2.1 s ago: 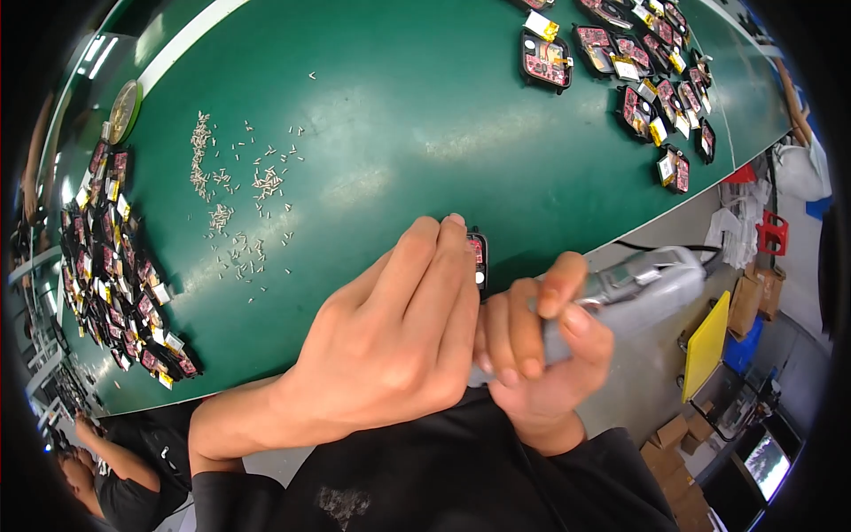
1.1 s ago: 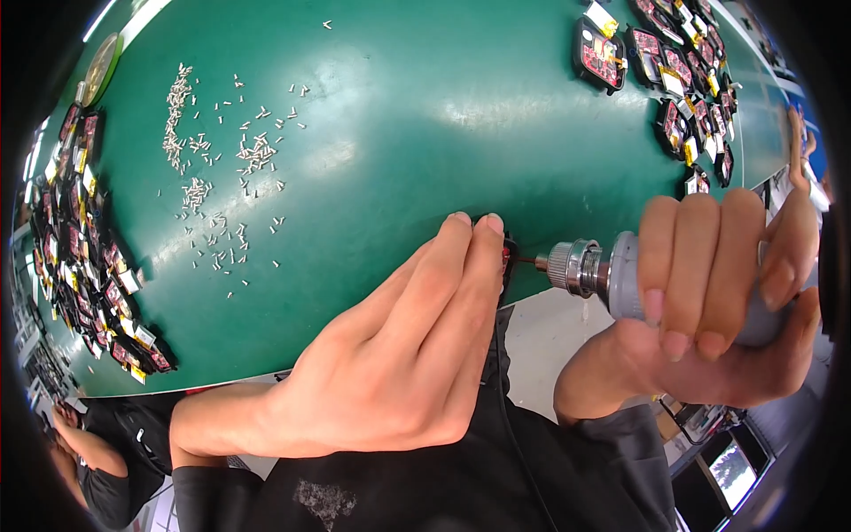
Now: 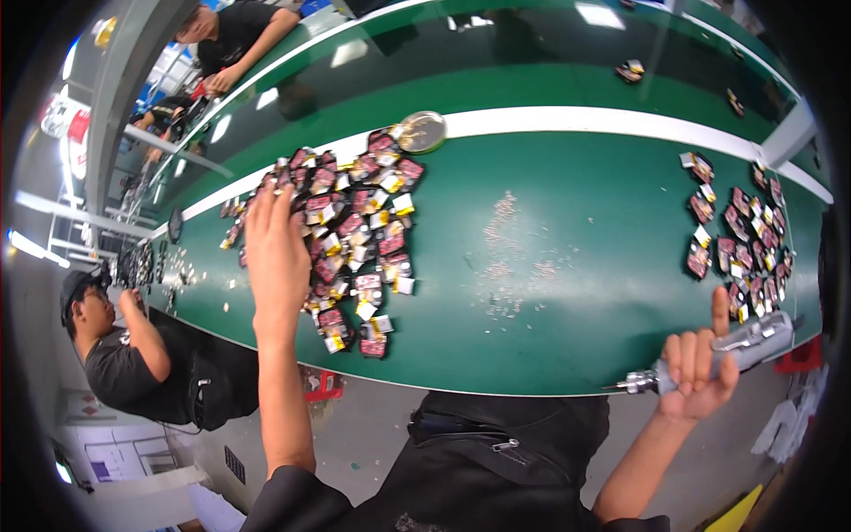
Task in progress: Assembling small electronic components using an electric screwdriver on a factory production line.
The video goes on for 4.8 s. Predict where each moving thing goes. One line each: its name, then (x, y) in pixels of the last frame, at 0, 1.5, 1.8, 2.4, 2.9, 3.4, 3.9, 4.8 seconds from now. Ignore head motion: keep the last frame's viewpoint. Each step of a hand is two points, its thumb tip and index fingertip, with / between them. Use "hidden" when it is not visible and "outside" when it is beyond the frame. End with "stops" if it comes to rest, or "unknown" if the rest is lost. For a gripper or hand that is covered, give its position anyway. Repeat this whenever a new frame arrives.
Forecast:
grey electric screwdriver: (718, 359) (711, 361) (711, 372) (701, 395) (706, 398) (721, 382) (713, 365) (699, 407)
black casing with red circuit board: (630, 70) (630, 70) (630, 70) (630, 70) (630, 70) (630, 70) (557, 63) (651, 327)
small silver screw: hidden hidden hidden (596, 386) (608, 384) (613, 369) (603, 359) (589, 417)
left hand: (296, 219)/(291, 190) (498, 217)/(500, 209) (535, 302)/(532, 309) (590, 376)/(591, 395) (598, 380)/(593, 392) (600, 318)/(611, 291) (553, 75)/(536, 57) (603, 342)/(636, 314)
right hand: (729, 359)/(717, 305) (725, 350)/(718, 326) (736, 358)/(733, 341) (758, 392)/(755, 381) (753, 399)/(751, 390) (739, 375)/(733, 370) (716, 352)/(708, 353) (704, 405)/(696, 405)

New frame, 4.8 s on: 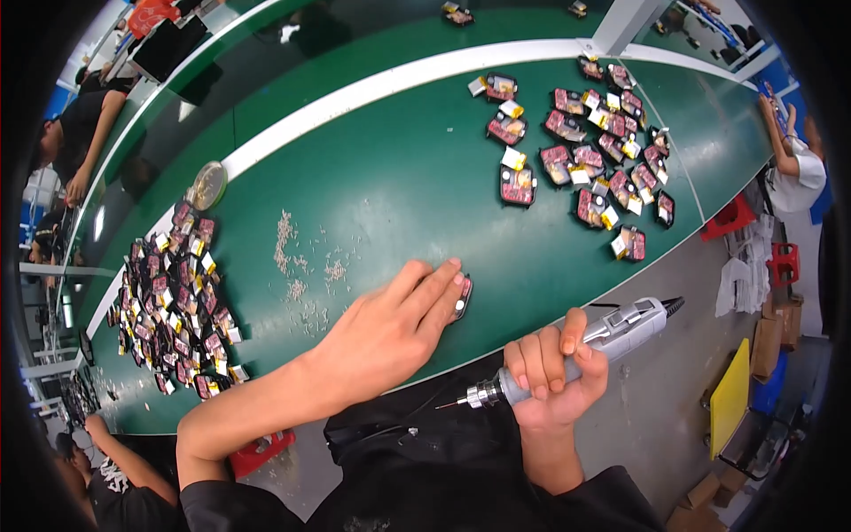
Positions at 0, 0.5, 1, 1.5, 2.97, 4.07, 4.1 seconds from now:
grey electric screwdriver: (578, 351) (550, 366) (553, 355) (606, 320) (574, 319) (580, 327) (580, 328)
black casing with red circuit board: (459, 298) (485, 330) (486, 327) (481, 331) (486, 326) (486, 333) (487, 333)
small silver screw: (439, 407) (459, 384) (480, 359) (500, 332) hidden hidden hidden
left hand: (435, 321)/(456, 281) (446, 356)/(477, 322) (454, 354)/(461, 327) (441, 353)/(463, 327) (442, 367)/(471, 327) (446, 358)/(472, 321) (447, 357)/(472, 321)
right hand: (585, 345)/(573, 351) (526, 359)/(510, 359) (533, 357)/(520, 356) (688, 290)/(660, 302) (642, 285)/(623, 302) (642, 298)/(627, 291) (642, 297)/(628, 291)

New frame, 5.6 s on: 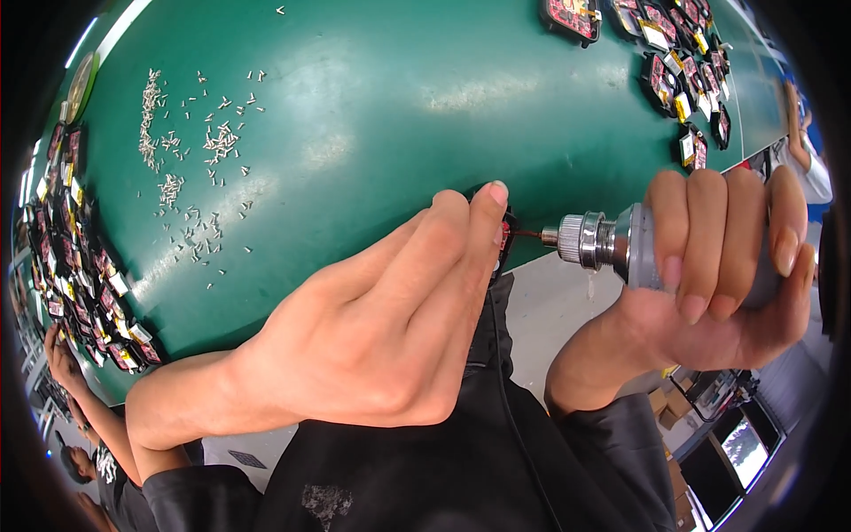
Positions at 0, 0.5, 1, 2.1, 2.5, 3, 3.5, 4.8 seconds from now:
grey electric screwdriver: (691, 247) (752, 293) (777, 254) (663, 206) (695, 294) (707, 373) (695, 353) (676, 277)
small silver screw: hidden hidden hidden hidden hidden hidden (394, 389) (419, 334)
left hand: (419, 266)/(461, 218) (433, 262)/(467, 217) (160, 246)/(102, 209) (152, 212)/(138, 199) (266, 348)/(277, 333) (385, 370)/(390, 368) (370, 389)/(411, 378) (389, 292)/(396, 284)

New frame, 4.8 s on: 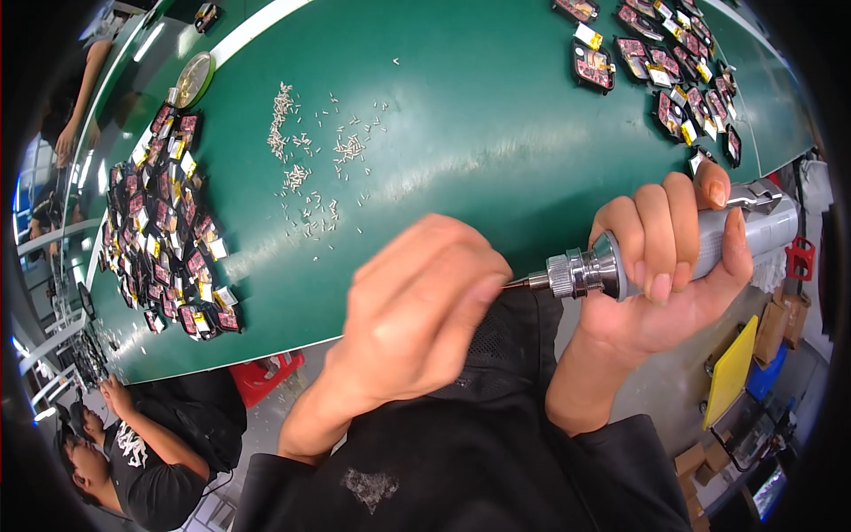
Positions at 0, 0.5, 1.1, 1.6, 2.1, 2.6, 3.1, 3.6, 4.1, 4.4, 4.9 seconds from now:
grey electric screwdriver: (672, 247) (662, 214) (653, 204) (661, 209) (664, 277) (628, 290) (724, 273) (683, 235) (672, 243) (705, 259) (746, 228)
black casing with red circuit board: (206, 17) (206, 17) (197, 27) (181, 36) (546, 223) (561, 243) (546, 252) (549, 244) (558, 247) (546, 239) hidden
small silver screw: (505, 286) (508, 267) (501, 267) (500, 283) (515, 345) (557, 307) (599, 264) hidden hidden hidden hidden
left hand: (480, 270)/(487, 263) (192, 48)/(179, 49) (199, 41)/(182, 26) (192, 44)/(187, 34) (487, 249)/(544, 199) (500, 263)/(538, 229) (485, 273)/(526, 230) (487, 280)/(516, 237) (501, 277)/(523, 242) (493, 276)/(518, 237) (164, 187)/(149, 150)
right hand: (743, 221)/(721, 197) (689, 193)/(668, 160) (672, 175)/(653, 167) (669, 188)/(647, 178) (661, 269)/(638, 258) (605, 279)/(575, 268) (792, 288)/(773, 252) (766, 236)/(738, 196) (738, 253)/(713, 231) (704, 261)/(679, 237) (794, 248)/(702, 76)

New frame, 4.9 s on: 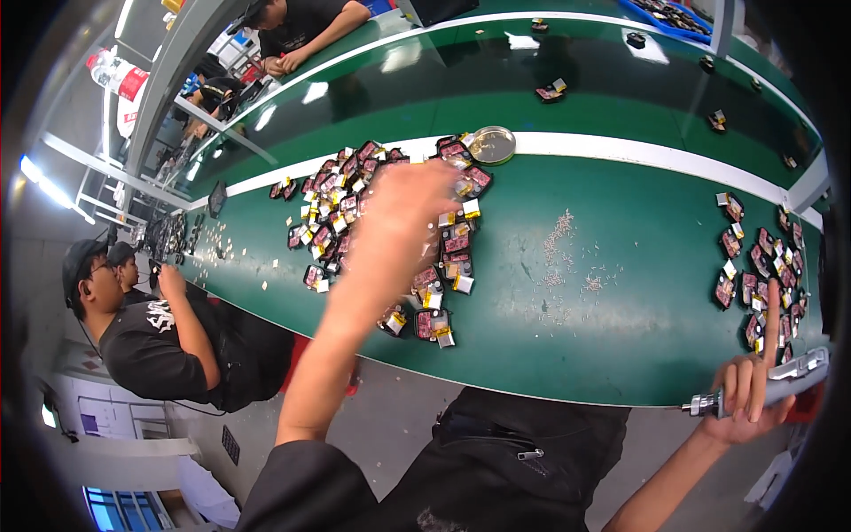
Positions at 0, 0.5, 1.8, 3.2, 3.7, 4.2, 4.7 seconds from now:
grey electric screwdriver: (765, 388) (730, 365) (717, 418) (709, 420) (725, 403) (721, 374) (722, 383)
black casing with red circuit board: (551, 90) (551, 90) (551, 90) (551, 90) (551, 90) (450, 91) (523, 146)
small silver screw: hidden hidden (605, 393) (628, 396) (628, 385) (625, 367) (622, 390)
left hand: (439, 206)/(458, 175) (500, 288)/(513, 268) (602, 388)/(611, 391) (621, 391)/(613, 405) (582, 309)/(576, 318) (460, 97)/(433, 88) (473, 101)/(477, 82)
right hand: (786, 392)/(772, 292) (749, 347)/(748, 317) (763, 416)/(766, 402) (753, 417)/(756, 402) (758, 394)/(755, 384) (735, 357)/(730, 354) (733, 361)/(728, 359)

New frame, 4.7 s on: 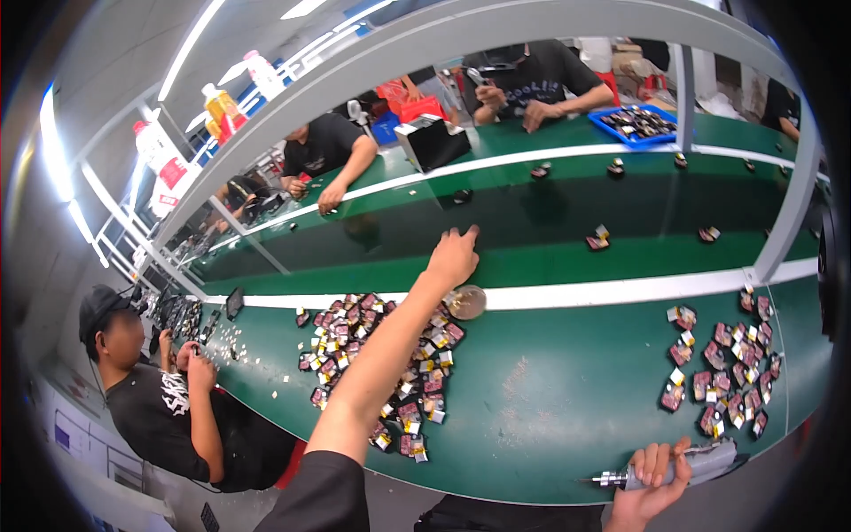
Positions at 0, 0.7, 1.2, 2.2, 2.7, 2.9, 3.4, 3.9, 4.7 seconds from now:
grey electric screwdriver: (675, 469) (649, 507) (634, 499) (667, 468) (666, 468) (665, 468) (659, 463) stops
black casing with red circuit board: (499, 311) (600, 468) stops
small silver screw: (570, 486) (559, 513) (575, 499) (604, 472) hidden hidden hidden hidden hidden
left hand: (468, 251)/(473, 233) (569, 473)/(605, 453) (564, 479)/(592, 461) (571, 480)/(583, 467) stops
right hand: (686, 450)/(680, 449) (658, 507)/(650, 503) (623, 498)/(616, 491) (701, 449)/(696, 448) (699, 452)/(695, 451) (699, 450)/(692, 449) (690, 449)/(683, 440) stops

